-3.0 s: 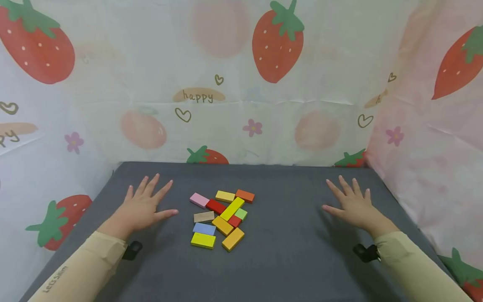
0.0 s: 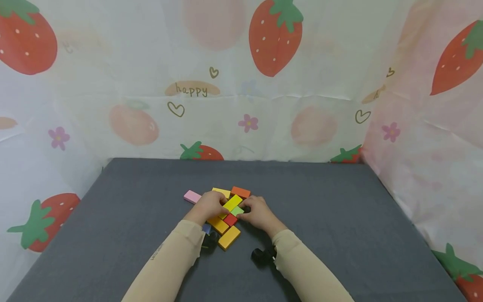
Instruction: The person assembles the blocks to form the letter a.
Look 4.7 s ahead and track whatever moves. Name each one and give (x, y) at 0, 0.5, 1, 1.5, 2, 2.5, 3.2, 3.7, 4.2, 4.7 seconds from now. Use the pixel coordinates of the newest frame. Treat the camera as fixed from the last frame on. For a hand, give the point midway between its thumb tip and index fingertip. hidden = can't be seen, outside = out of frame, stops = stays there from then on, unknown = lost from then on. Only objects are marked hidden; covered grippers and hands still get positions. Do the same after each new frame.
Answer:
long yellow block: (231, 205) (229, 206) (231, 204) (228, 202) (227, 197) (236, 189) (264, 190) (278, 200) (283, 203) (287, 206)
small green square block: (237, 211) (237, 211) (236, 212) (236, 213) (236, 213) (252, 206) (283, 205) (294, 219) (296, 224) (296, 226)
left hand: (227, 205) (228, 200) (227, 205) (225, 198) (223, 194) (232, 187) (258, 188) (271, 197) (275, 196) (278, 199)
right hand: (234, 208) (234, 208) (234, 209) (233, 210) (234, 207) (248, 201) (279, 202) (289, 213) (291, 219) (291, 219)

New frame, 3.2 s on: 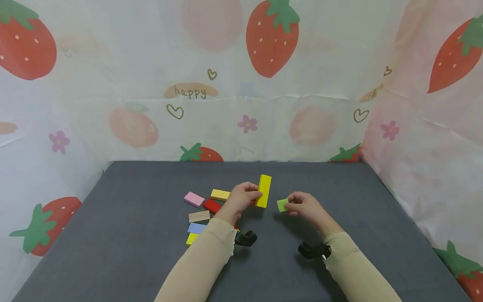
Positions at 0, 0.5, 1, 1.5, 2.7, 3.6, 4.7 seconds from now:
long yellow block: (263, 190) (278, 200) (283, 203) (287, 206) stops
small green square block: (283, 205) (294, 218) (296, 224) (296, 225) (292, 226) stops
left hand: (258, 188) (271, 197) (275, 197) (278, 199) stops
right hand: (279, 202) (290, 213) (291, 219) (291, 218) (289, 222) stops

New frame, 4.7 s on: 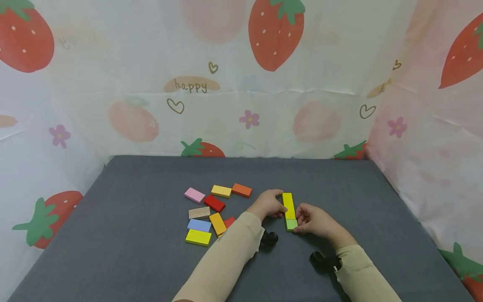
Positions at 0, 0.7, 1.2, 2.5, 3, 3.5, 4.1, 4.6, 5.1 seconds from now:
left hand: (279, 197) (279, 197) (273, 195) (238, 215) (230, 216) (224, 221) (225, 232) (227, 235) (230, 236)
right hand: (289, 219) (289, 219) (292, 210) (283, 212) stops

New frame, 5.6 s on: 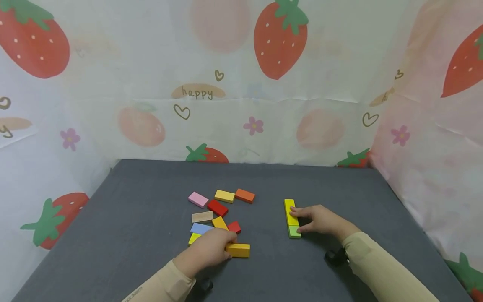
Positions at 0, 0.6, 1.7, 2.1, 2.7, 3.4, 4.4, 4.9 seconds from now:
yellow-orange rectangular block: (238, 250) (249, 223) (269, 203) (274, 204) (274, 202) stops
left hand: (232, 245) (242, 220) (261, 201) (265, 201) (266, 198) (267, 198) (267, 197) (261, 191)

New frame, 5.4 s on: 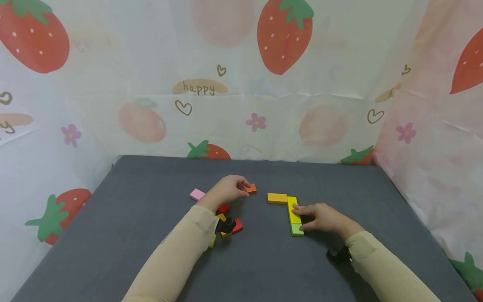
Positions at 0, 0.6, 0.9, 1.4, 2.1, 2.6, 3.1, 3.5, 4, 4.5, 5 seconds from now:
yellow-orange rectangular block: (222, 223) (222, 223) (222, 223) (223, 226) (223, 227) (224, 218) (238, 203) (250, 197) (254, 200) stops
left hand: (247, 189) (229, 207) (225, 211) (224, 217) (220, 220) (221, 213) (235, 200) (245, 193) (248, 195) stops

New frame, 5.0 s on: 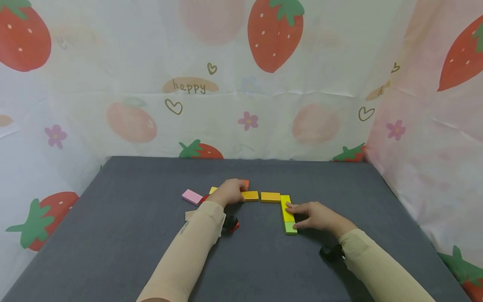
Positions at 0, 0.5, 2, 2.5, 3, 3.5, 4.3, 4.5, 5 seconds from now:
red rectangular block: (204, 199) (204, 199) (204, 199) (204, 199) (204, 199) (213, 208) (213, 207) (213, 207) (213, 203)
left hand: (243, 194) (245, 193) (239, 191) (223, 189) (214, 195) (211, 197) (212, 200) (214, 200) (214, 197)

